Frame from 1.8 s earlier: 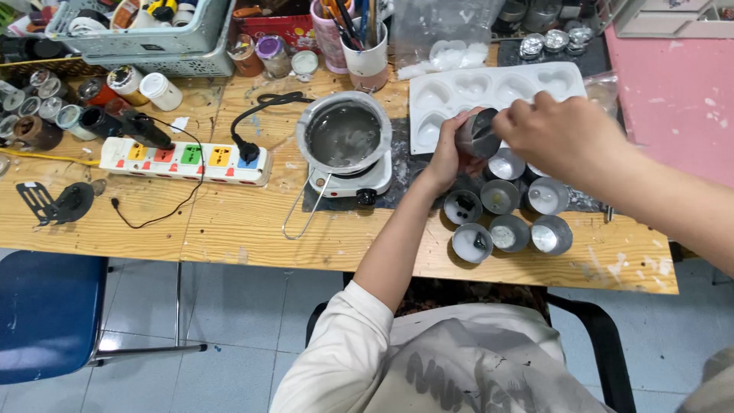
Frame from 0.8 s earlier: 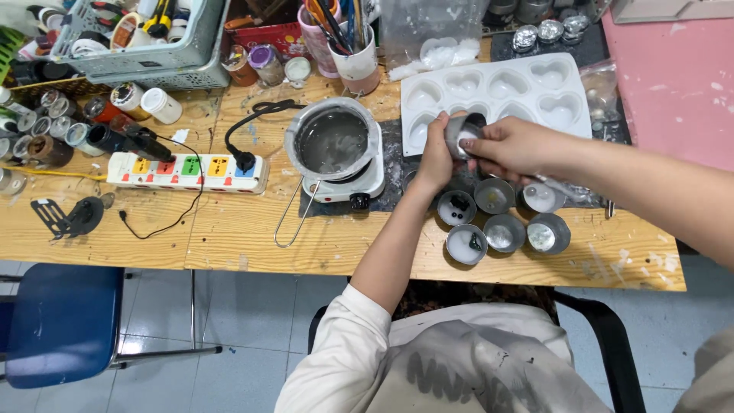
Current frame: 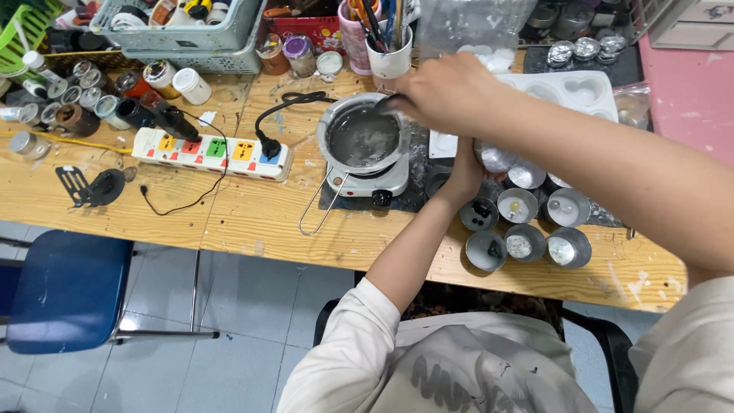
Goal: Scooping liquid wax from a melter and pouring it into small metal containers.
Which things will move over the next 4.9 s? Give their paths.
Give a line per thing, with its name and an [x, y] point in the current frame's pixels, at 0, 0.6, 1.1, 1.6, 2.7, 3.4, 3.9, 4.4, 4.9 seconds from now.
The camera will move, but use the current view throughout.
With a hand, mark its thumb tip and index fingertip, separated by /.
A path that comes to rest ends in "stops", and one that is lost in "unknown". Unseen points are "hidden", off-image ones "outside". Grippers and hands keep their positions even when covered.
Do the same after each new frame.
small metal cup: [495, 154] [502, 151] [487, 145] hidden [540, 172] stops
small metal cup: [438, 184] [438, 184] [438, 184] [438, 184] [452, 193] [515, 165] [524, 156] [523, 164] [532, 167]
metal spoon with dark handle: [392, 104] [514, 152] [533, 173] [389, 106] [500, 153] [546, 159] [542, 146] [540, 157] [543, 162]
small dark bead: hidden hidden hidden hidden [457, 193] [516, 161] hidden hidden hidden
left hand: [469, 120]/[503, 145] [489, 122]/[509, 154] [459, 125]/[498, 131] [481, 132]/[492, 151] [462, 201]/[458, 183] [491, 195]/[518, 181] [519, 182]/[525, 135] [514, 191]/[523, 146] [526, 186]/[535, 145]
right hand: [395, 117]/[402, 94] [546, 160]/[548, 152] [493, 156]/[501, 177] [382, 120]/[405, 105] [506, 167]/[515, 158] [531, 168]/[528, 161] [525, 165]/[535, 152] [530, 172]/[537, 155] [531, 174]/[536, 155]

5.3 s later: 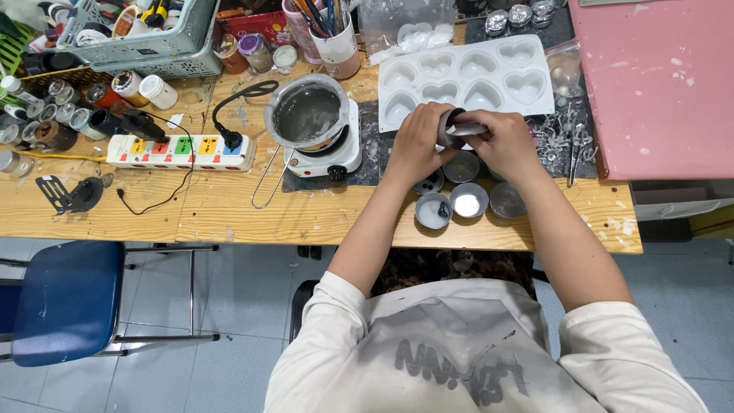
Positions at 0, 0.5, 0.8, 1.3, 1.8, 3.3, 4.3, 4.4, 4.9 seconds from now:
small metal cup: [453, 127] [453, 126] [448, 122] [448, 120] [448, 119] [432, 108] [434, 131] [436, 134] [433, 141]
metal spoon with dark handle: [469, 128] [467, 131] [535, 100] [581, 107] [548, 90] [464, 120] [449, 130] [448, 133] [440, 142]
small dark bead: hidden [453, 116] [495, 101] hidden hidden hidden hidden hidden hidden
left hand: [457, 148]/[452, 107] [456, 148]/[451, 107] [456, 145]/[449, 101] [455, 144]/[451, 97] [454, 145]/[455, 97] [447, 121]/[432, 85] [406, 106]/[442, 114] [406, 108]/[442, 117] [416, 107]/[442, 130]
right hand: [464, 136]/[459, 117] [464, 140]/[462, 124] [502, 115]/[505, 102] [568, 125]/[566, 114] [524, 102]/[531, 94] [476, 127]/[466, 103] [473, 140]/[477, 139] [470, 153]/[475, 145] [459, 162]/[460, 160]

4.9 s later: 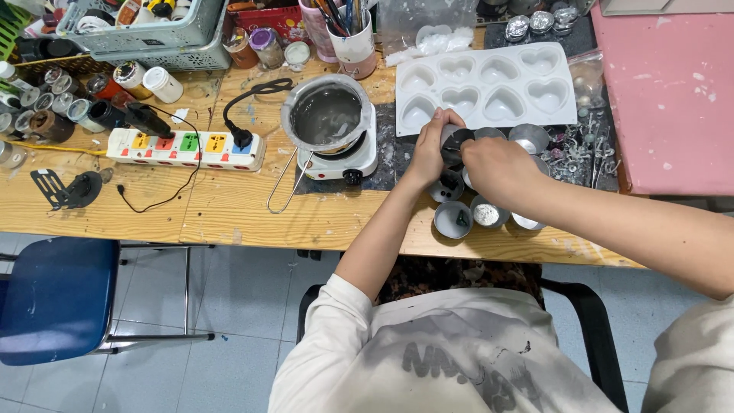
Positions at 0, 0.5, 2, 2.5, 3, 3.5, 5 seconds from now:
small metal cup: [455, 145] [449, 137] [447, 130] [447, 149] [448, 156] [460, 154] [444, 139]
metal spoon with dark handle: [461, 146] [489, 163] [453, 129] [449, 142] [458, 148] [466, 146] [480, 150]
left hand: [438, 109]/[462, 133] [422, 115]/[448, 122] [422, 111]/[454, 120] [427, 121]/[459, 136] [430, 135]/[457, 144] [445, 128]/[467, 141] [422, 120]/[441, 140]
right hand: [479, 167]/[480, 165] [450, 148]/[469, 171] [482, 140]/[482, 127] [479, 153]/[482, 146] [478, 172]/[476, 163] [482, 174]/[479, 166] [449, 144]/[464, 155]

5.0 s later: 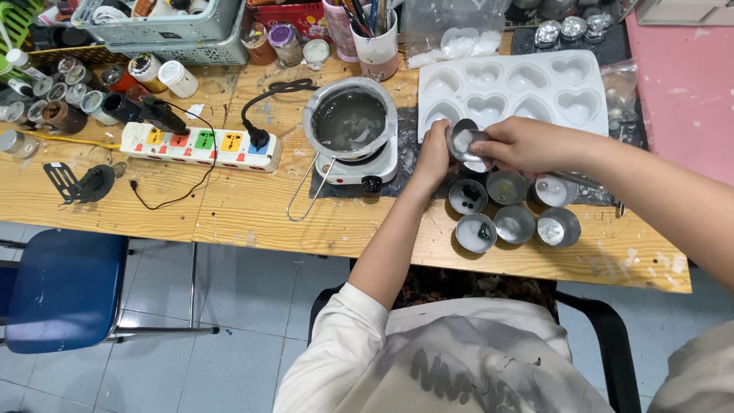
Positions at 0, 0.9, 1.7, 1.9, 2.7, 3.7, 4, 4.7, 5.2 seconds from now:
metal spoon with dark handle: [505, 154] [443, 81] [477, 143] [478, 146] [514, 180] [406, 73] [480, 119] [468, 138] [472, 140]
left hand: [442, 119]/[460, 140] [437, 113]/[471, 122] [450, 130]/[474, 135] [454, 132]/[474, 138] [453, 122]/[469, 128] [435, 114]/[461, 116] [433, 110]/[466, 113] [443, 116]/[469, 136] [444, 121]/[472, 138]
right hand: [473, 146]/[487, 158] [456, 84]/[469, 76] [501, 165]/[499, 159] [497, 168]/[495, 161] [473, 159]/[485, 173] [435, 97]/[418, 63] [520, 124]/[517, 115] [490, 156]/[492, 150] [492, 162]/[483, 156]

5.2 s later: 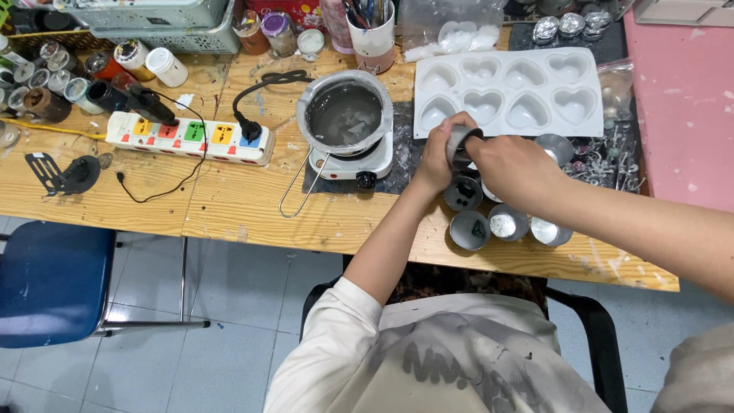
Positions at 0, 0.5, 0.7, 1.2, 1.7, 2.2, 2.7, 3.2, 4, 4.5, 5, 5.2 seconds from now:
small metal cup: [463, 147] [457, 135] [461, 135] [456, 135] [470, 138] [481, 154] [481, 152] [461, 138] [460, 133] [455, 136] stops
metal spoon with dark handle: [471, 140] [452, 104] [386, 86] [455, 105] [476, 142] [497, 162] [518, 181] [427, 95] [474, 116] [464, 131] [470, 135] [472, 137]
left hand: [444, 121]/[472, 139] [432, 118]/[456, 142] [431, 113]/[459, 140] [435, 113]/[476, 135] [450, 112]/[464, 163] [467, 130]/[486, 147] [463, 125]/[487, 144] [434, 116]/[460, 127] [434, 119]/[473, 112] [430, 131]/[457, 117] [433, 119]/[464, 126] [442, 119]/[463, 141]
right hand: [491, 163]/[482, 157] [433, 103]/[447, 124] [380, 95]/[396, 88] [467, 107]/[485, 95] [512, 151]/[514, 151] [505, 170]/[509, 167] [485, 160]/[492, 160] [418, 100]/[437, 118] [490, 119]/[508, 116] [494, 145]/[496, 142] [484, 150]/[485, 144] [483, 150]/[484, 145]

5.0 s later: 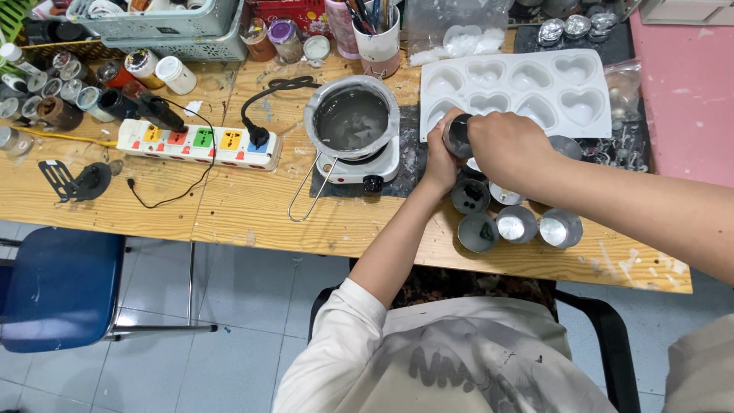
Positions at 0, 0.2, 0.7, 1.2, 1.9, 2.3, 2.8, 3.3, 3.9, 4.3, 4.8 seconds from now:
small metal cup: [460, 135] [463, 138] [472, 145] [471, 135] [475, 138] [480, 131] [454, 160] [438, 165] [438, 165] hidden hidden
metal spoon with dark handle: [476, 134] [478, 136] [483, 140] [474, 105] [395, 81] [528, 76] [547, 119] [538, 126] [530, 130] [549, 121] [544, 104]
left hand: [439, 119]/[470, 126] [448, 119]/[468, 140] [453, 121]/[485, 128] [444, 119]/[471, 135] [455, 115]/[477, 138] [474, 112]/[484, 119] [449, 149]/[439, 135] [531, 138]/[524, 110] [509, 135]/[514, 121] [496, 131]/[508, 128] [489, 123]/[504, 117]
right hand: [490, 148]/[491, 143] [489, 149]/[490, 144] [487, 142]/[506, 148] [465, 108]/[493, 121] [395, 93]/[440, 84] [514, 91]/[525, 96] [533, 125]/[545, 147] [540, 134]/[541, 140] [536, 140]/[530, 150] [538, 134]/[539, 130] [531, 116]/[529, 110]

